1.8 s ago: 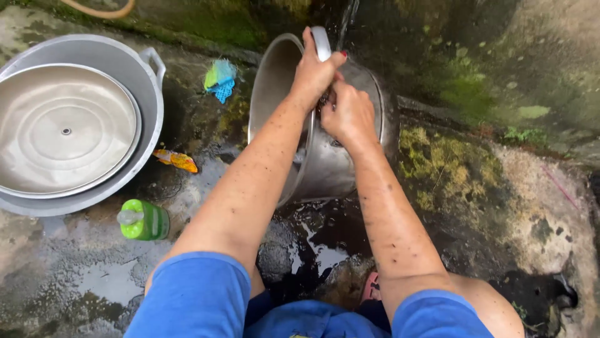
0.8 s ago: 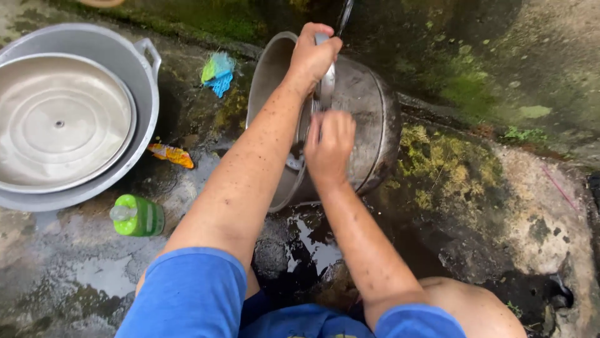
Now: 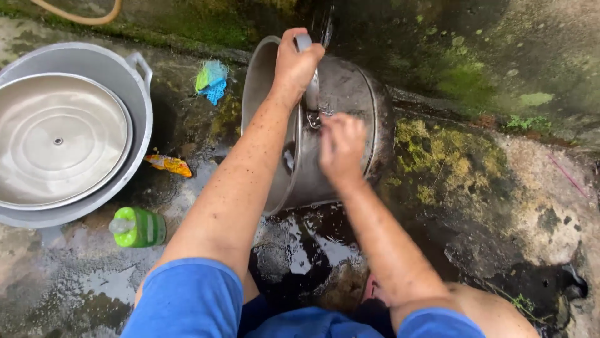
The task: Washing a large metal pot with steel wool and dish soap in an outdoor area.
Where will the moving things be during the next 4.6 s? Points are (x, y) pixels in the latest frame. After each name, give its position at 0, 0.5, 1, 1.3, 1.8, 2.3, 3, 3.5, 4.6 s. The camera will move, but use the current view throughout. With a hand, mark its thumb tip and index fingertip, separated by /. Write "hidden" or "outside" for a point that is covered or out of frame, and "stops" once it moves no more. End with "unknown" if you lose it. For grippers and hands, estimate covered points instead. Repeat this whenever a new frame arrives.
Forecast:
large metal pot: (317, 125) (314, 125) (311, 121) (311, 116) (310, 119) (307, 123) (306, 117) (307, 119) (285, 129)
orange soap sachet: (170, 164) (170, 164) (170, 164) (170, 164) (170, 164) (170, 164) (170, 164) (170, 164) (153, 176)
left hand: (316, 44)/(307, 30) (319, 68)/(285, 19) (320, 81)/(281, 26) (321, 80)/(282, 23) (322, 80)/(278, 27) (322, 81)/(278, 28) (318, 79)/(278, 25) (315, 71)/(271, 20) (182, 190)/(178, 187)
right hand: (327, 126)/(329, 113) (364, 91)/(365, 93) (367, 61)/(366, 62) (370, 65)/(368, 66) (339, 80)/(336, 79) (363, 84)/(360, 83) (348, 66)/(339, 65) (338, 102)/(333, 82) (337, 114)/(333, 106)

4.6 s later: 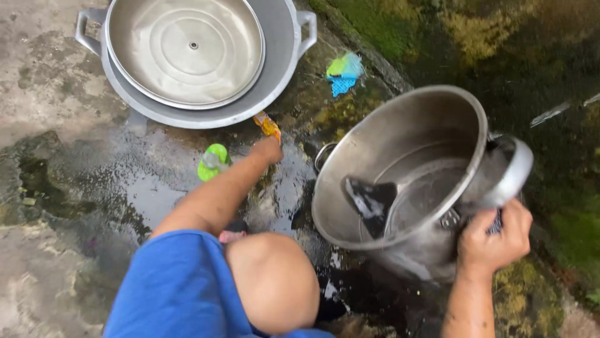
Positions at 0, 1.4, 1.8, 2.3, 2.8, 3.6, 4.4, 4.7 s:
large metal pot: (422, 183) (448, 210) (448, 210) (448, 210) (448, 210) (430, 198) (409, 204) (431, 208)
steel wool scrubber: (494, 223) (558, 216) (521, 223) (524, 224) (533, 253) (548, 171) (532, 117) hidden
orange soap sachet: (268, 127) (501, 270) (497, 259) (495, 266) (269, 163) (261, 169) stops
left hand: (276, 151)/(273, 145) (476, 218)/(474, 218) (483, 210)/(482, 208) (485, 220)/(479, 215) (279, 147)/(285, 138) (502, 161)/(508, 131) (488, 180)/(503, 150) (499, 174)/(511, 146)
right hand: (493, 213)/(494, 202) outside/(582, 194) (523, 238)/(529, 196) (512, 215)/(542, 204) (588, 276)/(560, 232) (592, 169)/(572, 158) (568, 110)/(555, 100) (498, 192)/(504, 182)

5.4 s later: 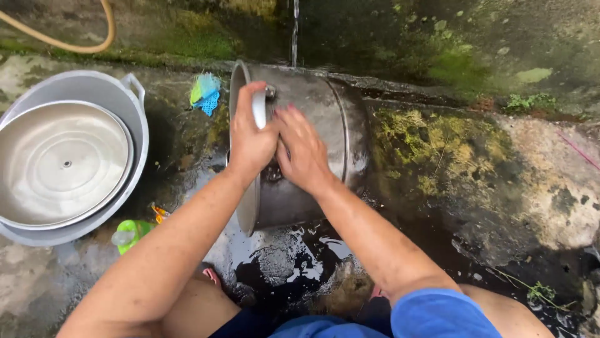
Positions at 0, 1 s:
left hand: (266, 122)/(261, 82) (265, 168)/(279, 122)
right hand: (292, 119)/(285, 107) (340, 82)/(332, 85)

